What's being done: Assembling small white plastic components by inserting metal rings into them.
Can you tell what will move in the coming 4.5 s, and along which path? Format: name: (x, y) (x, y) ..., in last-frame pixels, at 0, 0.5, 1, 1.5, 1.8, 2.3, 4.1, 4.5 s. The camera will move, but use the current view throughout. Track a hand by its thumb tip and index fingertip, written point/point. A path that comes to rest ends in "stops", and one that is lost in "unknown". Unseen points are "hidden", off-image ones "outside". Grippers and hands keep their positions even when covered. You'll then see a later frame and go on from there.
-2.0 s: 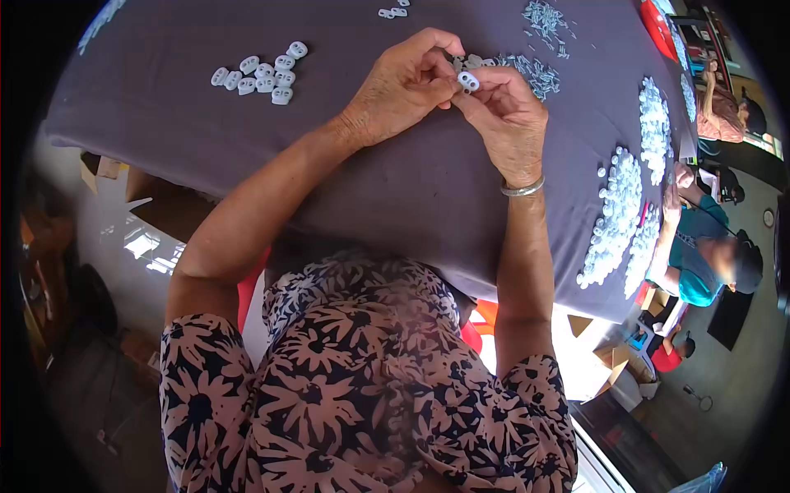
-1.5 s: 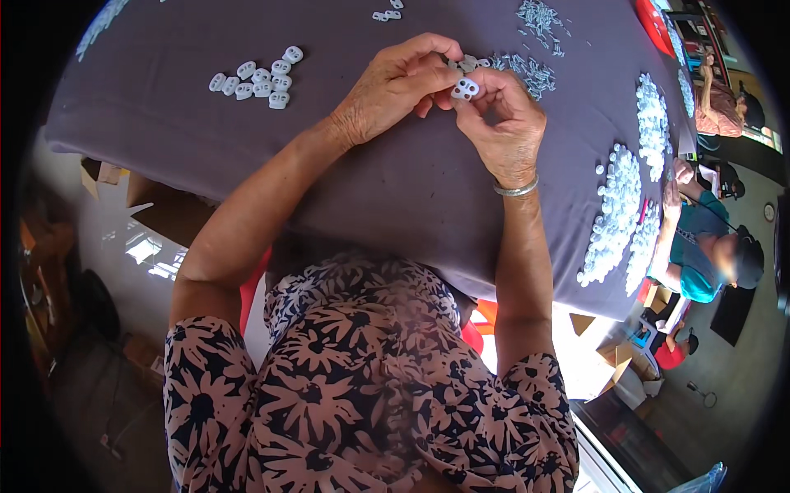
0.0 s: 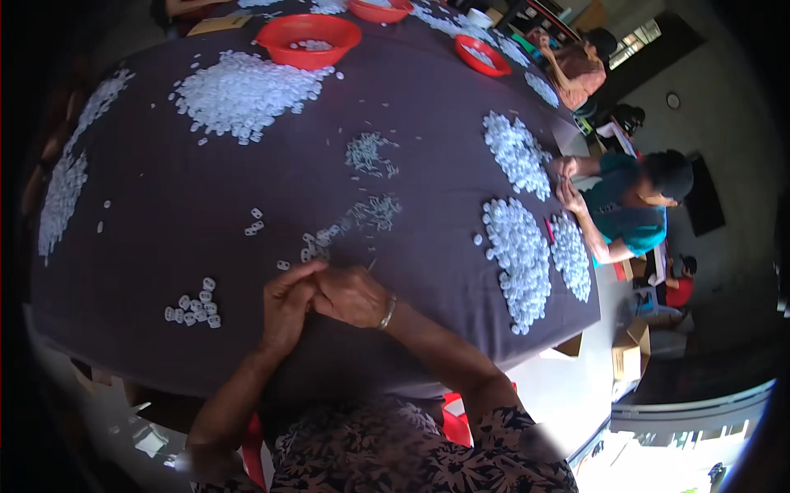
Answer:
left hand: (307, 280)/(321, 264) (313, 276)/(320, 255) (219, 291)/(221, 285) (228, 283)/(226, 273) (271, 240)/(277, 229) (275, 242)/(281, 233) (287, 267)/(286, 263) (291, 265)/(291, 257)
right hand: (313, 298)/(323, 288) (308, 292)/(322, 278) (349, 257)/(356, 275) (354, 240)/(349, 235) (320, 238)/(313, 230) (335, 250)/(334, 245) (320, 258)/(316, 251) (307, 262)/(305, 255)

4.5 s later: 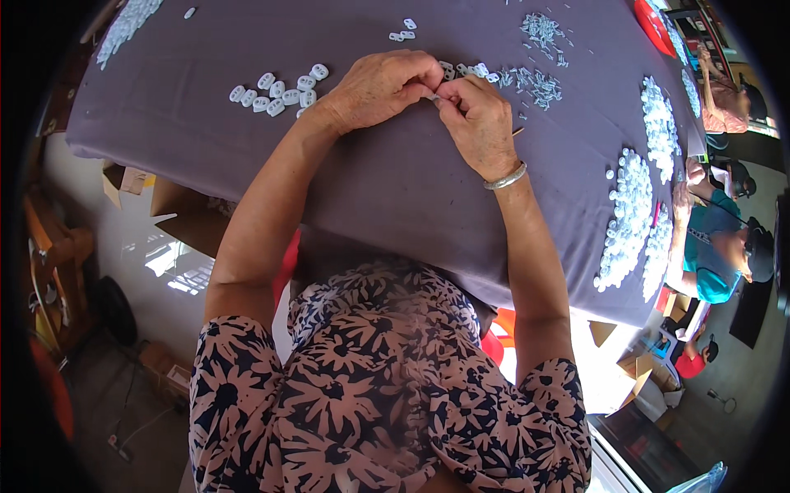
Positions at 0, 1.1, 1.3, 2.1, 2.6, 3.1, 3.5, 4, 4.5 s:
white two-hole plastic insert: (434, 97) (449, 91) (457, 96) (460, 88) (461, 95) (462, 98) (458, 98) (461, 97) (446, 71)
small metal spring: hidden hidden hidden (467, 83) (464, 87) (463, 87) (461, 87) (465, 87) (450, 60)
left hand: (427, 92)/(432, 84) (442, 89)/(448, 82) (450, 93)/(456, 90) (454, 87)/(459, 65) (458, 93)/(464, 62) (457, 94)/(464, 62) (453, 95)/(451, 58) (454, 93)/(457, 65) (438, 68)/(439, 44)
right hand: (444, 99)/(445, 91) (504, 93)/(506, 89) (532, 103)/(535, 99) (476, 82)/(475, 81) (473, 84)/(466, 71) (470, 86)/(462, 69) (466, 86)/(457, 70) (493, 68)/(491, 56) (516, 123)/(515, 118)

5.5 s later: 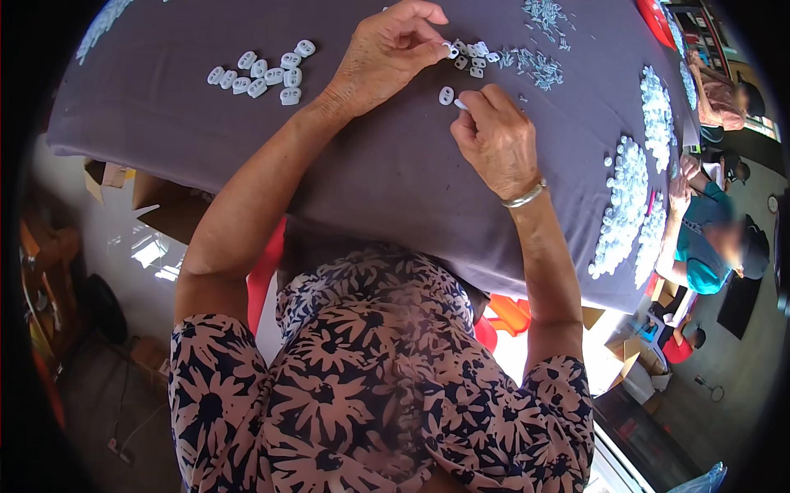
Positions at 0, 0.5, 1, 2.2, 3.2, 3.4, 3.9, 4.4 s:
white two-hole plastic insert: (451, 51) (458, 65) (446, 45) (452, 54) (466, 65) (473, 68) (462, 75) (461, 78)
white oval cord-lock housing: (462, 105) (431, 107) (431, 107) (450, 133) (497, 154) (498, 156) (478, 61) (471, 66)
left hand: (442, 48)/(444, 24) (450, 63)/(456, 39) (439, 42)/(438, 21) (445, 54)/(448, 35) (460, 65)/(464, 46) (468, 70)/(473, 50) (455, 73)/(462, 47) (456, 76)/(466, 47)
right hand: (466, 109)/(466, 101) (479, 54)/(473, 53) (478, 111)/(477, 106) (458, 138)/(459, 128) (498, 160)/(502, 149) (503, 156)/(505, 145) (485, 63)/(482, 53) (477, 67)/(475, 53)

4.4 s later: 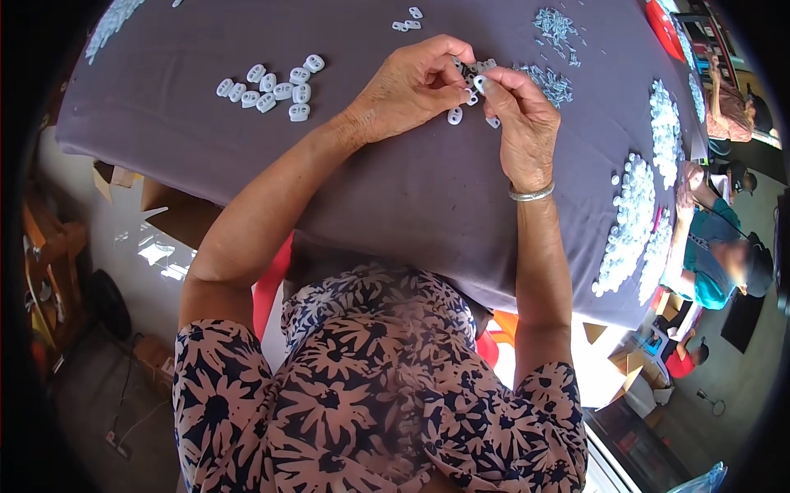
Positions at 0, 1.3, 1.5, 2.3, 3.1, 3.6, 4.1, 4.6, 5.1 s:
white oval cord-lock housing: (480, 84) (474, 107) (476, 113) (469, 136) (417, 76) (354, 66) (291, 64) stops
white two-hole plastic insert: (492, 121) (492, 121) (492, 121) (492, 121) (492, 121) (492, 121) (493, 117) (499, 104) (499, 106)
left hand: (465, 94)/(475, 65) (476, 106)/(483, 92) (477, 109)/(485, 95) (471, 123)/(497, 108) (411, 76)/(421, 58) (307, 70)/(309, 56) (473, 102)/(499, 82) (485, 106)/(502, 75) (485, 102)/(498, 78)
right hand: (486, 85)/(485, 71) (459, 115)/(474, 90) (452, 117)/(472, 95) (438, 141)/(473, 139) (497, 100)/(502, 103) (509, 108)/(513, 101) (496, 115)/(505, 114) (500, 109)/(505, 103) (494, 108)/(496, 104)

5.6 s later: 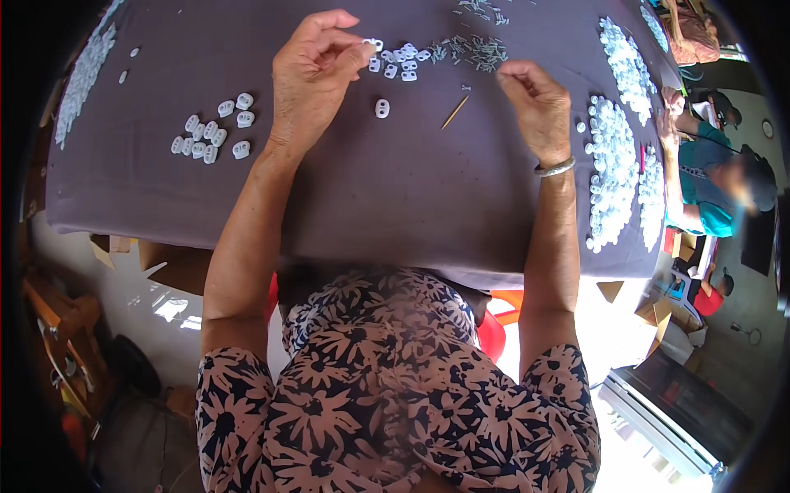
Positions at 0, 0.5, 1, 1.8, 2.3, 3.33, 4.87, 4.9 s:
white two-hole plastic insert: (373, 46) (342, 36) (353, 35) (368, 43) (368, 49) (407, 71) (422, 85) (423, 85)
white two-hole plastic insert: (409, 76) (409, 76) (407, 78) (424, 108) stops
left hand: (367, 49)/(358, 20) (350, 40)/(327, 8) (355, 38)/(335, 10) (366, 45)/(362, 45) (366, 51)/(352, 19) (404, 72)/(397, 38) (421, 85)/(412, 51) (421, 85)/(412, 51)
right hand: (504, 74)/(503, 69) (468, 100)/(471, 95) (419, 77)/(424, 70) (438, 104)/(439, 102) (480, 79)/(481, 76) (447, 65)/(445, 60) unknown

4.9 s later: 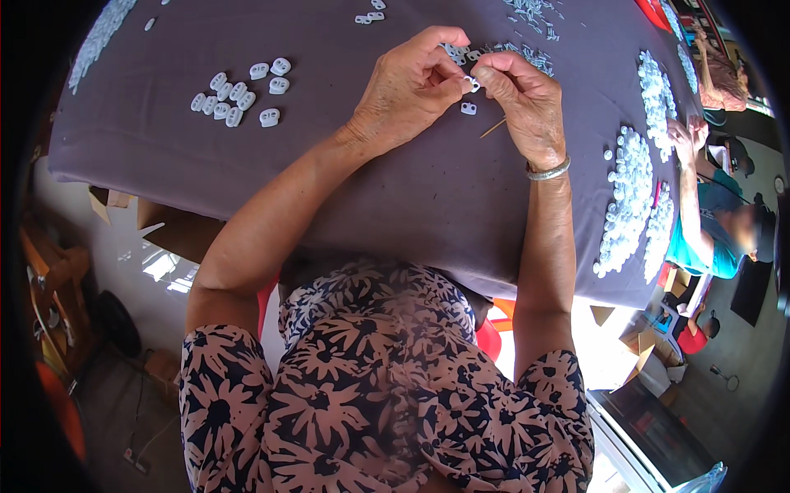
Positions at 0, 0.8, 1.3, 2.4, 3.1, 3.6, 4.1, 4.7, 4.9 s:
white oval cord-lock housing: (425, 101) (425, 101) (425, 101) (426, 98) (475, 70) (460, 78) (464, 73) (466, 82) (461, 81)
white two-hole plastic insert: (472, 85) (454, 71) (432, 43) (438, 45) (452, 70) (461, 88) hidden hidden hidden
small metal spring: (475, 78) (455, 65) (437, 33) (443, 36) hidden hidden hidden hidden hidden
left hand: (468, 84)/(465, 47) (453, 75)/(447, 43) (426, 43)/(429, 25) (431, 44)/(426, 13) unknown
right hand: (478, 70)/(474, 66) (465, 65)/(464, 64) (471, 78)/(469, 70) (435, 97)/(437, 87) (480, 66)/(475, 56) (465, 74)/(460, 67) (454, 89)/(456, 64) (449, 94)/(458, 64) (442, 92)/(456, 64)

